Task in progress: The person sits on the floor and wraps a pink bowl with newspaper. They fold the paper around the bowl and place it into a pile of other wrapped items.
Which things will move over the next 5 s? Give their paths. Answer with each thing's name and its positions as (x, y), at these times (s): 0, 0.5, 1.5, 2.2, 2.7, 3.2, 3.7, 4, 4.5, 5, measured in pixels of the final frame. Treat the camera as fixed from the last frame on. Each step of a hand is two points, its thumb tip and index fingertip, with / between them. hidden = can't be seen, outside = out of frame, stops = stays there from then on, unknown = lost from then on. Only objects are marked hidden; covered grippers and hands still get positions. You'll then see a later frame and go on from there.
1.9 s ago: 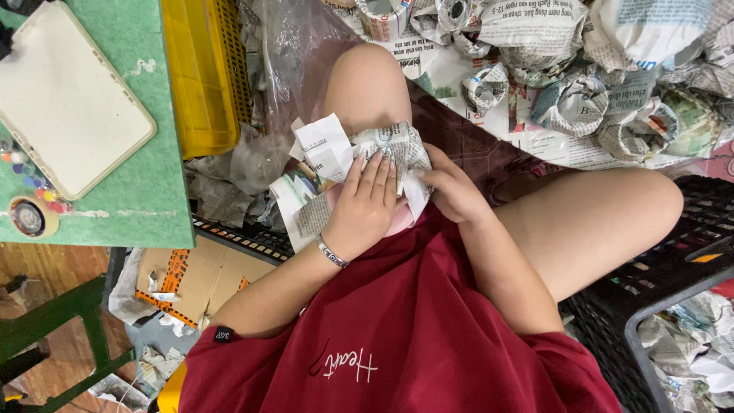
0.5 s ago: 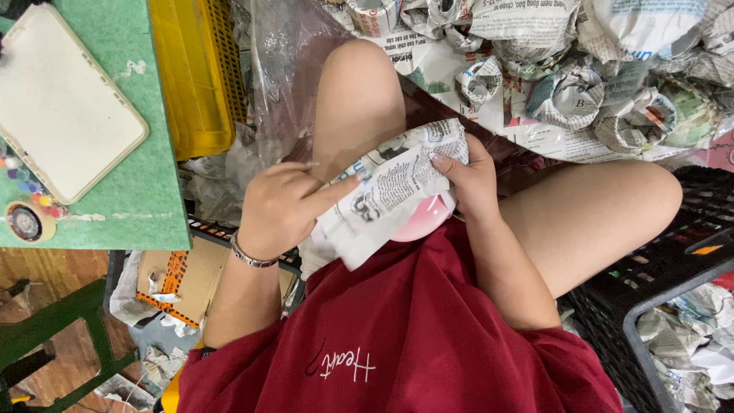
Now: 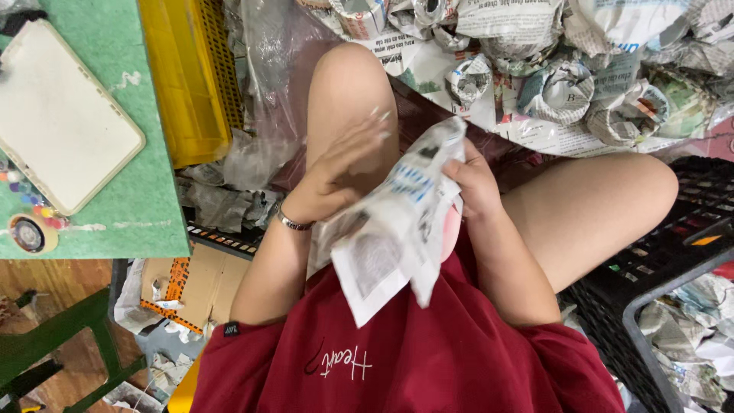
pink bowl: (447, 225) (440, 212) (423, 181) (353, 176) (357, 168) (365, 173) (352, 174) (342, 168) stops
newspaper sheet: (398, 218) (414, 221) (394, 123) (328, 123) (330, 120) (343, 122) (326, 121) (326, 118) (329, 122) (340, 122)
left hand: (369, 192)/(386, 147) (403, 218)/(406, 206) (392, 222)/(397, 164) (318, 191)/(319, 180) (316, 172)/(314, 165) (324, 169)/(310, 161) (310, 177)/(305, 175) (300, 169)/(291, 170) (312, 173)/(304, 166) (310, 179)/(307, 173)
right hand: (445, 163)/(437, 141) (430, 171)/(422, 150) (468, 136)/(474, 115) (427, 154)/(428, 120) (436, 141)/(423, 124) (446, 137)/(426, 131) (424, 161)/(408, 155) (428, 150)/(431, 112) (422, 152)/(408, 138) (413, 161)/(406, 145)

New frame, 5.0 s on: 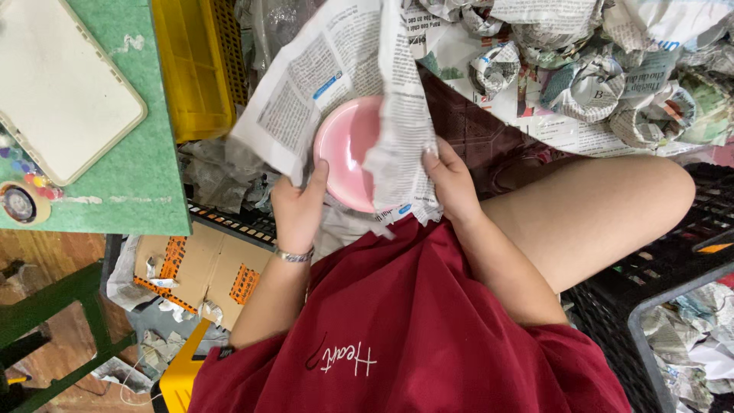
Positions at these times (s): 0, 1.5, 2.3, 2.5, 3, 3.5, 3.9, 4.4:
pink bowl: (354, 154) (356, 160) (378, 158) (396, 160) (397, 176) (391, 188) (381, 202) (378, 199)
newspaper sheet: (356, 106) (375, 117) (402, 118) (395, 124) (383, 126) stops
left hand: (322, 163)/(318, 157) (317, 179)/(301, 154) (319, 190)/(318, 173) (336, 204)/(340, 165) (359, 209)/(358, 174) (359, 188)/(366, 148) (365, 200)/(371, 165) (357, 223)/(309, 157)
right hand: (427, 152)/(420, 135) (472, 124)/(463, 117) (453, 135)/(440, 119) (446, 142)/(433, 128) (447, 150)/(427, 145) (449, 149)/(425, 141) (411, 144)/(413, 124) (420, 131)/(418, 117)

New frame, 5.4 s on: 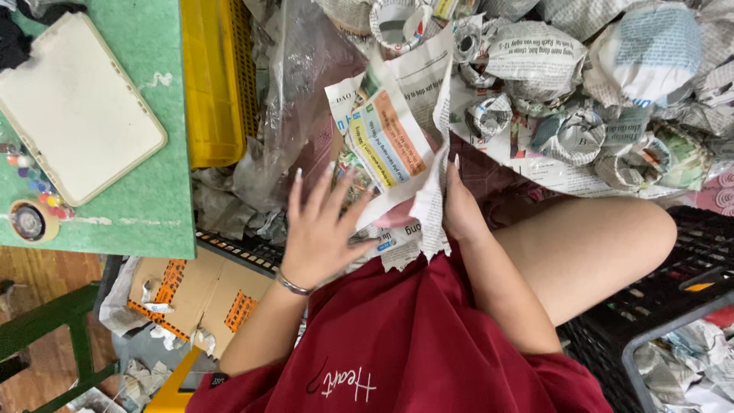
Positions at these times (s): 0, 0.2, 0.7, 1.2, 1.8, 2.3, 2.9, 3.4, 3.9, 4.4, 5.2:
pink bowl: (396, 212) (407, 199) (395, 203) (388, 216) (394, 217) hidden hidden hidden hidden hidden hidden
newspaper sheet: (392, 151) (392, 154) (388, 157) (391, 159) (391, 165) (392, 152) (395, 152) (402, 151) (398, 141) stops
left hand: (377, 241)/(370, 189) (392, 238)/(392, 186) (390, 224)/(388, 199) (360, 231)/(367, 215) (361, 224)/(386, 222) (388, 211)/(392, 198) (393, 196)/(389, 133) (392, 183)/(373, 124) (377, 176)/(367, 125) (397, 202)/(373, 144) (384, 195)/(402, 181)
right hand: (452, 162)/(424, 158) (450, 167)/(421, 171) (427, 172)/(423, 155) (410, 168)/(417, 153) (413, 166)/(417, 152) (409, 164)/(423, 155) (446, 187)/(456, 153) (420, 209)/(397, 200) (390, 211)/(395, 165) (388, 191)/(397, 150) (434, 146)/(446, 123)

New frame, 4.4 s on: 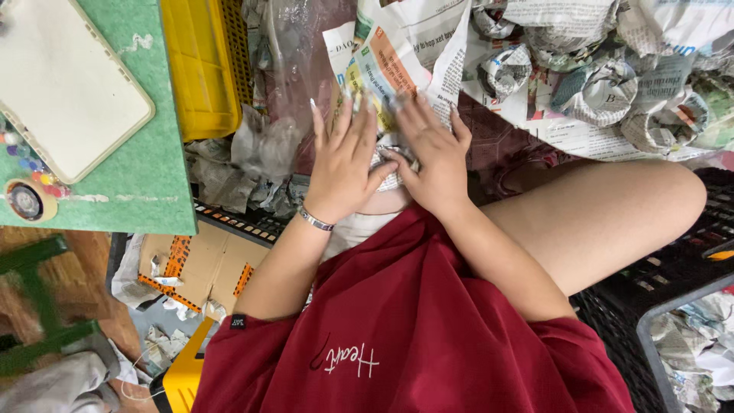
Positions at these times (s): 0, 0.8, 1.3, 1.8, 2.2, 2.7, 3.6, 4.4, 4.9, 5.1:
newspaper sheet: (396, 94) (399, 94) (389, 109) (386, 108) (383, 108) (379, 125) (393, 141) (387, 123) stops
left hand: (400, 169)/(372, 103) (385, 162)/(405, 145) (386, 165)/(403, 148) (382, 160)/(389, 135) (385, 157)/(382, 123) (364, 95)/(357, 58) (380, 143)/(388, 103) (393, 196)/(390, 144) (403, 193)/(406, 152) (399, 189)/(400, 150)
right hand: (389, 157)/(399, 110) (440, 105)/(454, 79) (424, 122)/(410, 90) (402, 166)/(397, 109) (390, 154)/(385, 113) (377, 157)/(372, 120) (388, 168)/(402, 126) (391, 149)/(389, 100) (400, 155)/(387, 110) (399, 173)/(387, 128)

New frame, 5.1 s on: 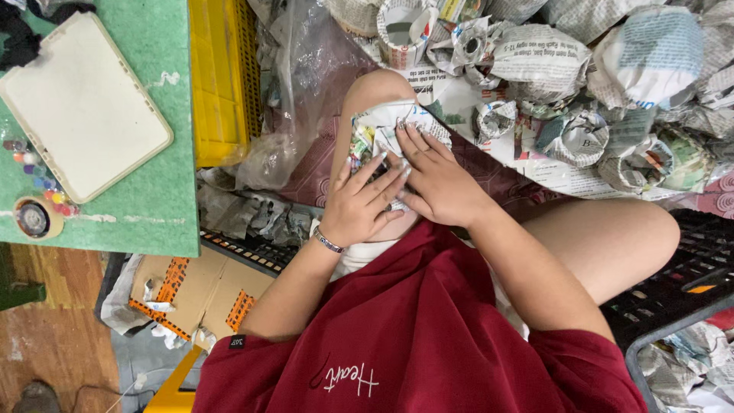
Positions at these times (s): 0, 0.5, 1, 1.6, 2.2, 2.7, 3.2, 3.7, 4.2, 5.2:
newspaper sheet: (396, 149) (398, 152) (423, 152) (438, 183) (444, 187) (445, 198) (446, 193) (454, 191) (452, 194) (462, 173)
left hand: (402, 213)/(404, 176) (384, 193)/(380, 151) (384, 110)/(400, 101) (377, 154)/(387, 156) (383, 154)/(392, 160) (397, 161)/(404, 165) (398, 147)/(408, 159) (406, 146)/(411, 159) (410, 149)/(410, 171) (397, 132)/(423, 117)
right hand: (403, 198)/(393, 156) (396, 219)/(380, 155) (441, 207)/(426, 153) (502, 185)/(487, 139) (503, 177)/(472, 148) (496, 179)/(468, 173) (507, 169)/(479, 160) (523, 157)/(489, 135) (508, 174)/(482, 166) (514, 195)/(490, 162)

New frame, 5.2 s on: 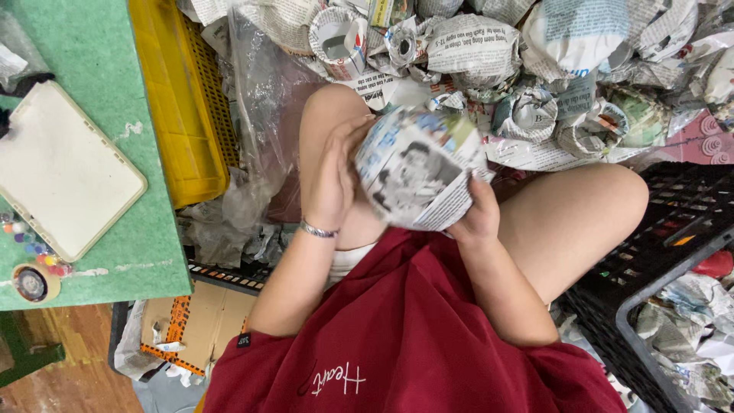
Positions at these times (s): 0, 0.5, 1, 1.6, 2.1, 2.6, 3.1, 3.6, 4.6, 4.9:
newspaper sheet: (420, 168) (439, 163) (440, 175) (448, 171) (435, 191) (402, 210) (396, 211) (394, 204) (398, 208) (406, 203)
left hand: (345, 142)/(370, 123) (386, 160)/(400, 148) (377, 162)/(410, 146) (396, 157)/(394, 148) (411, 159)/(409, 143) (415, 179)/(410, 161) (404, 180)/(397, 170) (399, 177)/(391, 167) (402, 180)/(397, 164) (391, 173)/(393, 145)
right hand: (475, 179)/(449, 152) (499, 182)/(463, 145) (503, 201)/(466, 149) (510, 188)/(468, 147) (481, 199)/(444, 162) (430, 208)/(412, 187) (433, 182)/(413, 175) (439, 177)/(435, 196) (412, 223)/(400, 205) (430, 214)/(416, 189)

